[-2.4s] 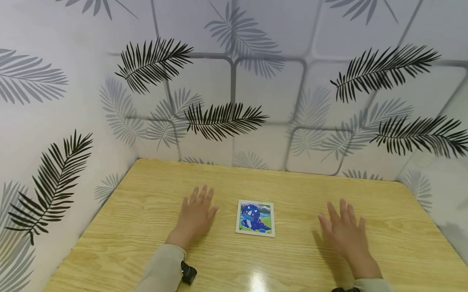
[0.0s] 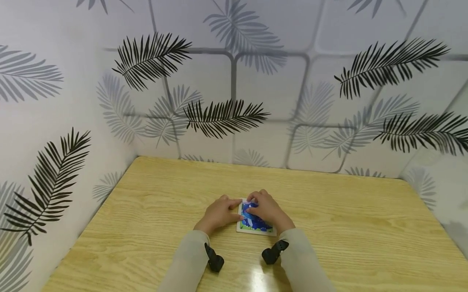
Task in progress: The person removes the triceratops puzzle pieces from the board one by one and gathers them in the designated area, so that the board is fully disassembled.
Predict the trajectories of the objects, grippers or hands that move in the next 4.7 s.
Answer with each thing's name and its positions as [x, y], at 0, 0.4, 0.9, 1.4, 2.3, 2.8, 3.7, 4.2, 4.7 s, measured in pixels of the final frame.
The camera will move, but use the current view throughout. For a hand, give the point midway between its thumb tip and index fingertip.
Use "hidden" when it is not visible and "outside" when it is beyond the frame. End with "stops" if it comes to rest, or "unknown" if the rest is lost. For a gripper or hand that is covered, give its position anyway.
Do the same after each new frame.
blue and lavender corner puzzle piece: [246, 206] [247, 205] [247, 203] [266, 200] [291, 208] stops
right hand: [247, 201] [247, 201] [249, 196] [267, 192] [290, 199] [290, 200] [283, 195] [261, 197] [251, 199]

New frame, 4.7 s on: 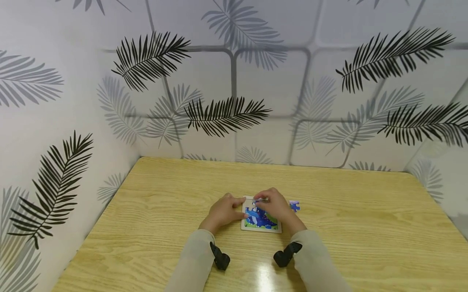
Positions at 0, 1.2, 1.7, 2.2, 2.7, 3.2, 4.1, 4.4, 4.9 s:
blue puzzle piece with white horn: [259, 203] [259, 203] [260, 202] [260, 203] [263, 200] [281, 199] [309, 205] stops
right hand: [254, 197] [254, 200] [255, 198] [259, 195] [262, 191] [279, 189] [306, 196] stops

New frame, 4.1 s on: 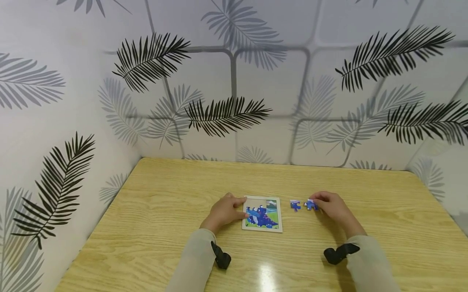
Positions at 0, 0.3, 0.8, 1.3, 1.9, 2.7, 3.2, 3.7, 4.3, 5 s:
right hand: [307, 195] [306, 197] [307, 195] [303, 191] [273, 195] [269, 198] [270, 199] [271, 199] [271, 199] [274, 194]

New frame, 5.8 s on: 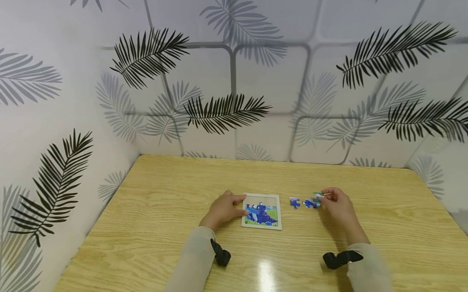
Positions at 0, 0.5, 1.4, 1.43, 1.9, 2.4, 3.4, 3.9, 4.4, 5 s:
green and sky-blue corner puzzle piece: [318, 197] [328, 204] stops
right hand: [315, 191] [324, 197] [324, 198] [324, 197] [317, 193] [293, 194] [254, 202] [253, 204] [254, 203] [256, 202]

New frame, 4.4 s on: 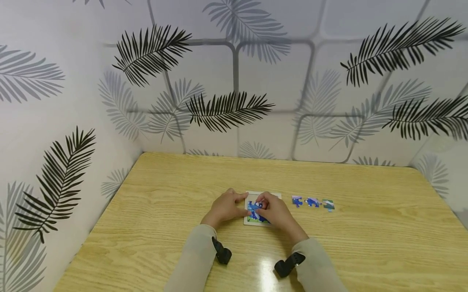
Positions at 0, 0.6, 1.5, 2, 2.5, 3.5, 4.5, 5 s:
light blue edge puzzle piece: [254, 207] [254, 206] [293, 211] [299, 213] [299, 213] hidden [301, 213] [301, 213]
right hand: [256, 202] [258, 200] [294, 203] [299, 203] [299, 204] [275, 197] [261, 201] [261, 201]

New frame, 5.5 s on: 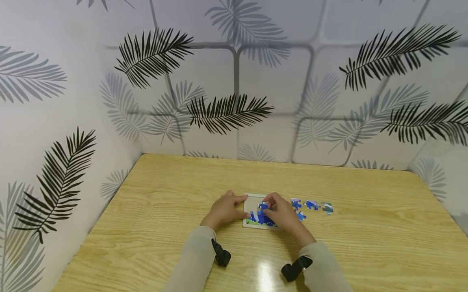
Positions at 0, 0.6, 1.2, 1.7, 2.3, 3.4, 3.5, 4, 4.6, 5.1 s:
dark blue puzzle piece: [263, 208] [265, 208] [282, 210] [312, 214] [315, 219] stops
right hand: [263, 201] [265, 199] [283, 200] [309, 203] [313, 209] [313, 208] [312, 207] [292, 203] [268, 205] [267, 205]

